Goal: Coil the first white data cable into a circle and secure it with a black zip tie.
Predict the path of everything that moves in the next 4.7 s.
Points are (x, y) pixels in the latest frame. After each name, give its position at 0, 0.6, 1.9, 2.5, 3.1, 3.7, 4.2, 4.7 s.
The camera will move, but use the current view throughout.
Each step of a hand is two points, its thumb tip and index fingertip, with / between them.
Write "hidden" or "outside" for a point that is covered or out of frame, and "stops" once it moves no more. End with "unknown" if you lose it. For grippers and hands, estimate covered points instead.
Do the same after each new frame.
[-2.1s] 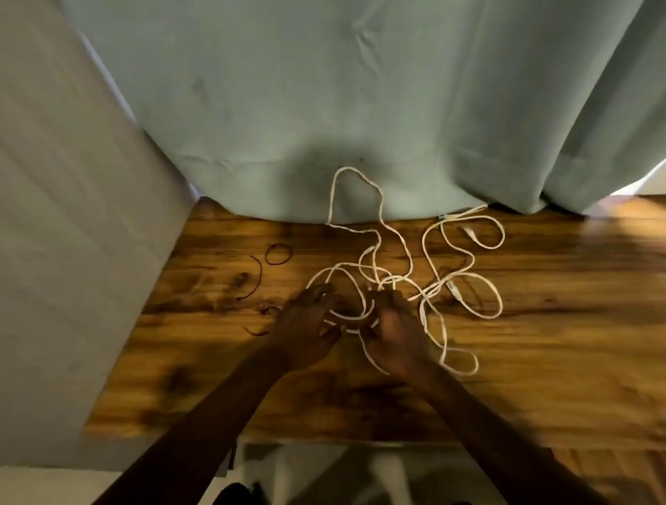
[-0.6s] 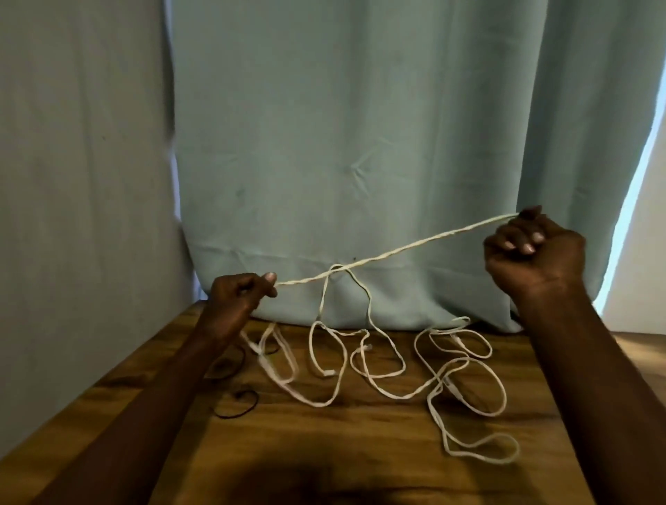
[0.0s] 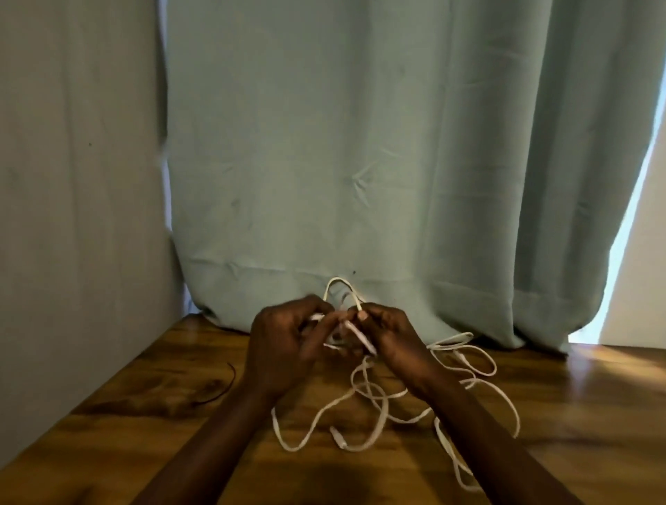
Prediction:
white data cable: (338, 338) (308, 379) (355, 355) (325, 393) (327, 388) (344, 375) (332, 382) (319, 383)
left hand: (343, 310)/(337, 318) (296, 307)/(286, 320) (333, 360)/(336, 351) (335, 365)/(339, 348) (329, 341)/(330, 348) (332, 357)/(344, 360) (326, 345)/(333, 362) (314, 335)/(317, 360)
right hand: (360, 311)/(344, 323) (325, 341)/(338, 363) (405, 323)/(407, 343) (338, 332)/(326, 349) (336, 335)/(330, 366) (357, 332)/(365, 357) (338, 343)/(350, 368) (328, 337)/(323, 369)

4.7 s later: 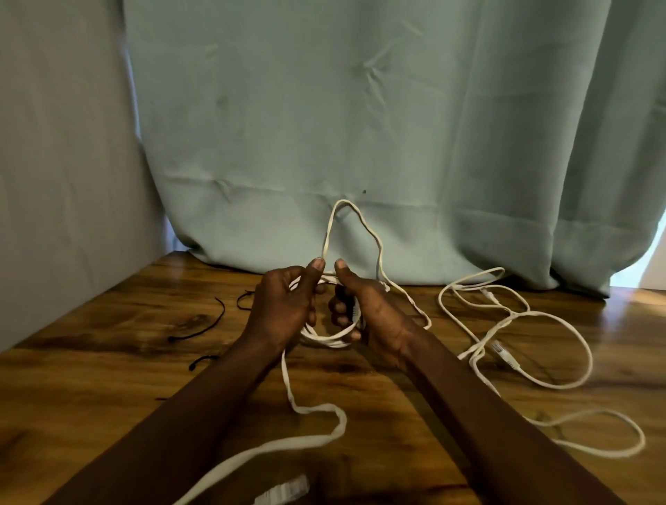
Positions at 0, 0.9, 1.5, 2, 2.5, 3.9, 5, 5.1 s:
white data cable: (326, 314) (329, 318) (336, 312) (371, 278) (396, 277) (341, 285) (378, 262) (366, 268)
left hand: (319, 255)/(323, 289) (329, 265)/(335, 292) (291, 248)/(298, 261) (322, 271)/(325, 261) (350, 312)/(357, 295) (327, 283)/(322, 279) (389, 313)/(396, 310) (373, 294)/(384, 296)
right hand: (338, 257)/(331, 297) (346, 267)/(367, 301) (358, 261)/(380, 290) (412, 242)/(420, 272) (434, 244)/(432, 268) (368, 245)/(363, 282) (398, 242)/(390, 262) (383, 243)/(373, 265)

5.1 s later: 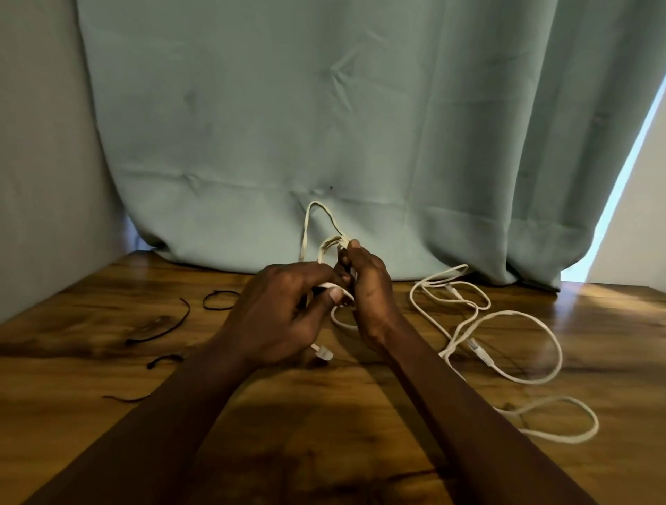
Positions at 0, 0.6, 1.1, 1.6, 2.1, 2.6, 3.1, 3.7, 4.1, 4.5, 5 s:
white data cable: (333, 266) (290, 308) (298, 311) (295, 312) (301, 315) (295, 309) (293, 302) (304, 315) (303, 319) (304, 329) (298, 323)
left hand: (339, 291)/(351, 292) (303, 263)/(304, 264) (293, 299)/(291, 287) (291, 298)/(305, 286) (293, 255)/(302, 285) (278, 256)/(282, 280) (270, 272)/(285, 268) (281, 279)/(304, 273) (284, 275)/(304, 278) (303, 270)/(317, 280) (294, 262)/(294, 283)
right hand: (351, 241)/(341, 262) (317, 246)/(326, 284) (319, 256)/(331, 290) (319, 256)/(327, 286) (312, 264)/(310, 288) (328, 240)/(301, 293) (311, 261)/(296, 282) (322, 265)/(320, 300) (318, 272)/(322, 304) (311, 271)/(316, 310) (312, 273)/(306, 304)

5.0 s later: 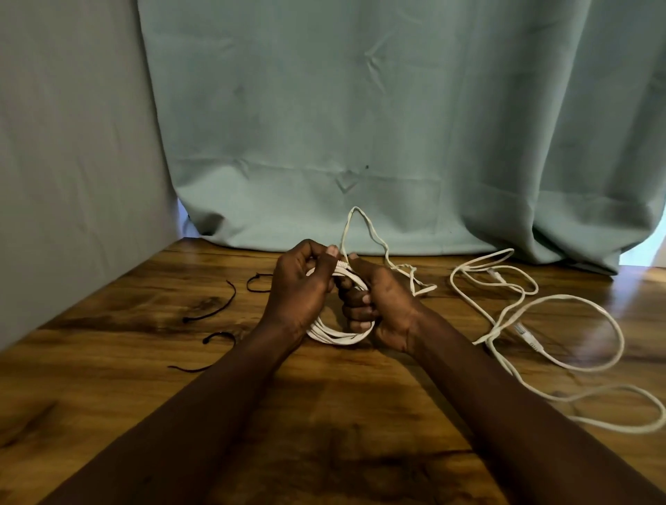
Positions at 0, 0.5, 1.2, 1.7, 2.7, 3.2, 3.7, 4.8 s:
white data cable: (338, 304) (341, 307) (329, 305) (305, 310) (313, 305) (310, 311) (301, 319) (286, 325)
black zip tie: (219, 309) (219, 309) (219, 309) (229, 305) (315, 317) (343, 259) (326, 257) (293, 263)
left hand: (334, 246)/(334, 265) (327, 259)/(345, 258) (331, 250)/(326, 270) (216, 314)/(203, 318) (283, 304)/(286, 301) (310, 297)/(310, 280) (310, 261)/(308, 237) (281, 261)/(289, 250)
right hand: (351, 256)/(347, 286) (341, 256)/(349, 290) (344, 263)/(346, 284) (324, 270)/(333, 290) (339, 260)/(334, 285) (323, 262)/(302, 271) (310, 253)/(285, 266) (294, 266)/(274, 258)

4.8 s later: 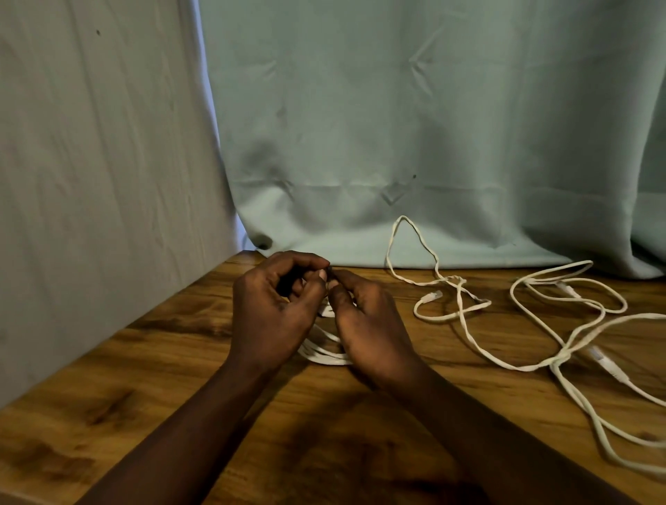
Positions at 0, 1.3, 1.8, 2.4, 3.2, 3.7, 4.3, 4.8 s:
black zip tie: (328, 275) (320, 299) (313, 309) (315, 312) (316, 312) (314, 303) (304, 291) (320, 284)
left hand: (319, 272)/(326, 261) (320, 277)/(325, 265) (318, 281)/(323, 269) (320, 278)/(324, 272) (316, 284)/(317, 283) (298, 271)/(303, 279) (291, 253)/(298, 259) (309, 252)/(317, 247)
right hand: (332, 277)/(314, 270) (326, 280)/(311, 283) (326, 281)/(313, 287) (323, 280)/(310, 292) (322, 289)/(310, 312) (322, 292)/(315, 303) (312, 290)/(308, 290) (323, 283)/(328, 295)

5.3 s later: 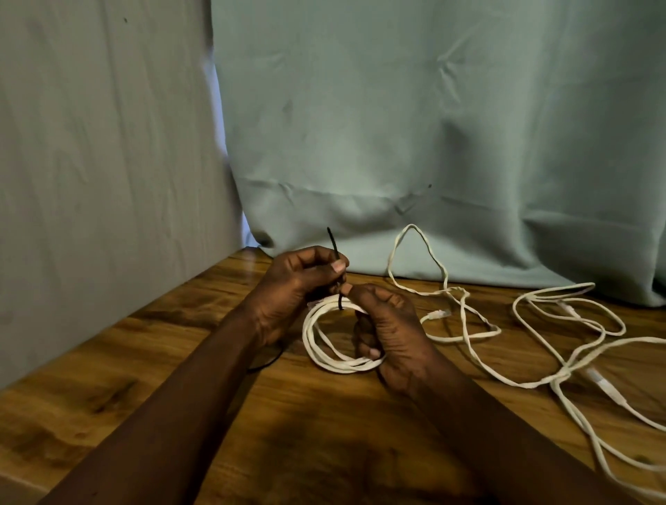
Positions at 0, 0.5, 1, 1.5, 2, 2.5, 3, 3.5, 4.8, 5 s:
white data cable: (338, 334) (341, 336) (344, 340) (342, 336) (353, 325) (367, 327) (358, 324) (361, 327) (353, 327) (353, 326)
black zip tie: (338, 273) (344, 285) (340, 286) (337, 285) (356, 284) (360, 305) (352, 293) stops
left hand: (344, 266)/(345, 267) (341, 266)/(333, 273) (340, 268)/(336, 274) (334, 262)/(326, 269) (354, 277)/(353, 272) (352, 296)/(364, 284) (353, 300)/(354, 280) (350, 305)/(358, 282) (356, 306)/(351, 283) (357, 307)/(350, 283)
right hand: (341, 288)/(341, 295) (344, 291)/(341, 292) (343, 293)/(343, 300) (335, 284)/(336, 296) (362, 268)/(357, 288) (365, 280)/(360, 291) (352, 310)/(354, 292) (375, 290)/(349, 298) (370, 287)/(360, 276) (369, 288)/(361, 270)

